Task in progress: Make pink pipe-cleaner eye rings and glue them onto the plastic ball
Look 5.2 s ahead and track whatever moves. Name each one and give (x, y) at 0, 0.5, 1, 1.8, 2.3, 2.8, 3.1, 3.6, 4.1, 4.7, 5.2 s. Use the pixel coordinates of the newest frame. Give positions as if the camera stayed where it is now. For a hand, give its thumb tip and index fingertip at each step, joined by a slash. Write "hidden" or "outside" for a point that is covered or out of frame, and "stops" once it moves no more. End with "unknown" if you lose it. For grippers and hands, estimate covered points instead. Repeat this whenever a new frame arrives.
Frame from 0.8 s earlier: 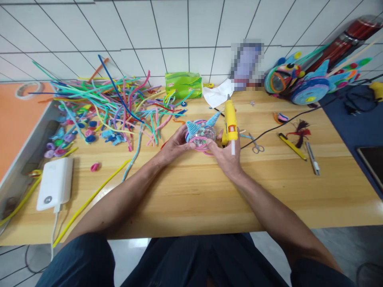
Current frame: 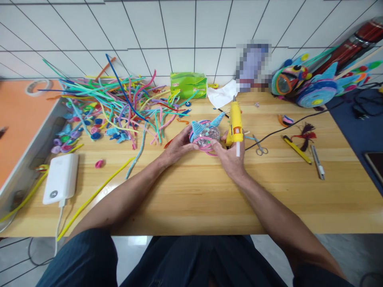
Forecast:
right hand: (212, 140)/(224, 133) (211, 140)/(224, 135) (210, 139)/(224, 136) (213, 139)/(225, 135) (212, 139)/(225, 136) (213, 139)/(225, 138) (214, 140)/(226, 137) (215, 139)/(229, 126) (215, 138)/(233, 121) (215, 139)/(227, 129) (213, 140)/(226, 136)

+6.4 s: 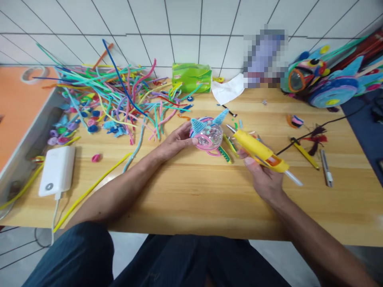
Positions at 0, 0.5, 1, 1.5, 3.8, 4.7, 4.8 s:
yellow hot glue gun: (257, 150) (248, 157) (244, 156) (243, 155) (277, 116) stops
right hand: (244, 157)/(241, 153) (239, 162)/(233, 161) (234, 162)/(231, 161) (232, 161)/(230, 160) (263, 138)/(276, 133) (207, 144)/(222, 123) (208, 144)/(221, 123)

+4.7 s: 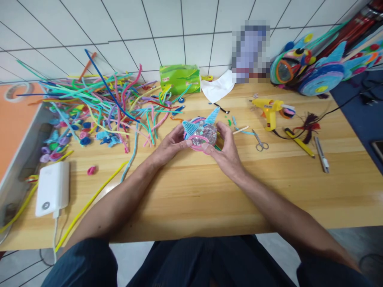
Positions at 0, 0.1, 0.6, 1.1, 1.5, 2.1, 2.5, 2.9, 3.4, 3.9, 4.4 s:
right hand: (201, 144)/(215, 121) (202, 144)/(214, 121) (204, 142)/(211, 122) (203, 142)/(210, 123) (204, 142)/(210, 124) (205, 141)/(216, 126) (204, 142)/(204, 141) (205, 141)/(201, 136) stops

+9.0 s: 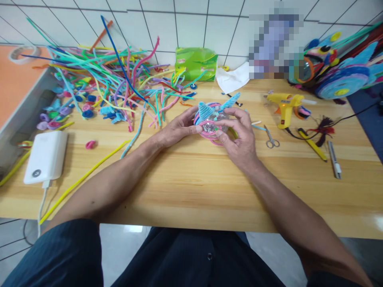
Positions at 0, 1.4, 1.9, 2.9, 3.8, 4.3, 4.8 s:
left hand: (203, 132)/(213, 106) (203, 130)/(215, 106) (202, 130)/(213, 106) (202, 132)/(213, 110) (212, 142)/(208, 102) (207, 139)/(190, 108) (209, 135)/(211, 124)

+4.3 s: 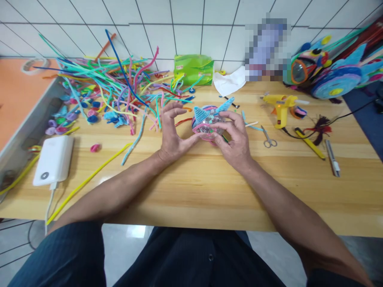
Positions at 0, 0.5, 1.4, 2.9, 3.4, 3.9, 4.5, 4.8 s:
small metal scissors: (268, 139) (268, 139) (268, 139) (238, 128) (221, 133) stops
left hand: (205, 140)/(188, 111) (207, 136)/(209, 126) (207, 135)/(208, 124) (209, 130)/(209, 124) (209, 131)/(210, 124) stops
right hand: (212, 133)/(209, 127) (211, 133)/(209, 124) (213, 131)/(212, 122) (244, 135)/(243, 139) (228, 134)/(229, 140) (225, 134)/(226, 140) stops

